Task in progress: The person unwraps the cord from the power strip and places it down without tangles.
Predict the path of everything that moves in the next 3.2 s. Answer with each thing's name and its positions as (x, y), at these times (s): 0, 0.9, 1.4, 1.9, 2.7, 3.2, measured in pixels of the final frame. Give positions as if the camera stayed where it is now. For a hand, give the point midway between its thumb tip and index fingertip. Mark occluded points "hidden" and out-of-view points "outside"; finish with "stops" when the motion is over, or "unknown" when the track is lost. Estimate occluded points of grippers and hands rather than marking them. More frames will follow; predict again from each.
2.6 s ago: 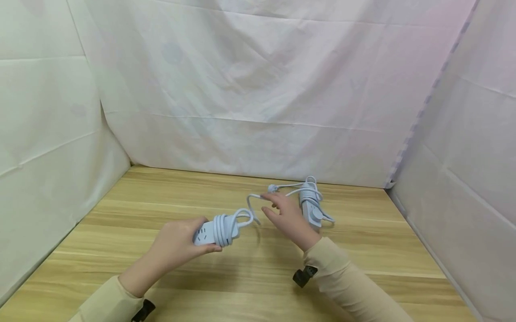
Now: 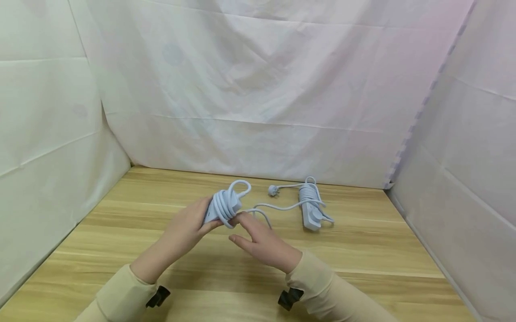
white power strip with cord: (217, 209) (209, 216) (209, 221) (208, 223) (196, 211) (195, 209)
left hand: (219, 211) (211, 219) (211, 224) (212, 225) (199, 212) (197, 210)
right hand: (227, 232) (235, 221) (241, 208) (249, 202) (257, 206) (259, 211)

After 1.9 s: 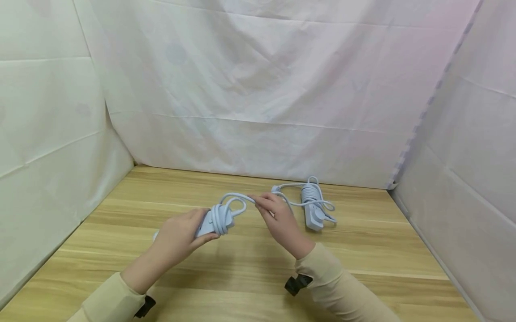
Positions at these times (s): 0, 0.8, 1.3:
white power strip with cord: (210, 223) (198, 210) (197, 208)
left hand: (214, 225) (201, 211) (199, 209)
right hand: (251, 201) (259, 206) (260, 211)

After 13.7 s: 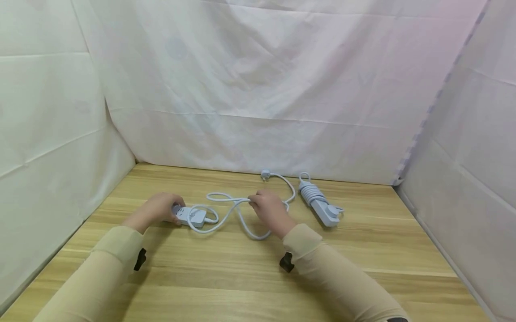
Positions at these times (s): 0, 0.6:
left hand: (180, 219) (186, 206)
right hand: (249, 203) (228, 205)

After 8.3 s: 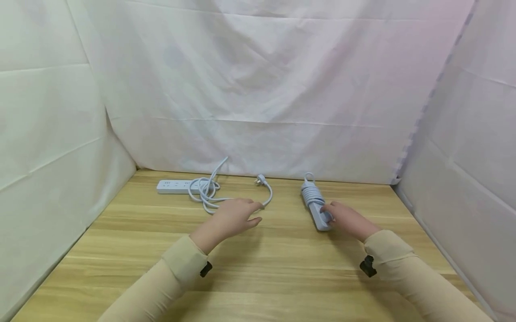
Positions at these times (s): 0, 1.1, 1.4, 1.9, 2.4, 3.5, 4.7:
white power strip with wrapped cord: (315, 206) (306, 216) (298, 216) (281, 210) (262, 203) (259, 224) (239, 211)
left hand: (262, 216) (267, 220) (275, 223) (277, 213) (261, 207) (255, 231) (233, 218)
right hand: (327, 220) (306, 228) (293, 226) (272, 220) (254, 213) (252, 242) (278, 246)

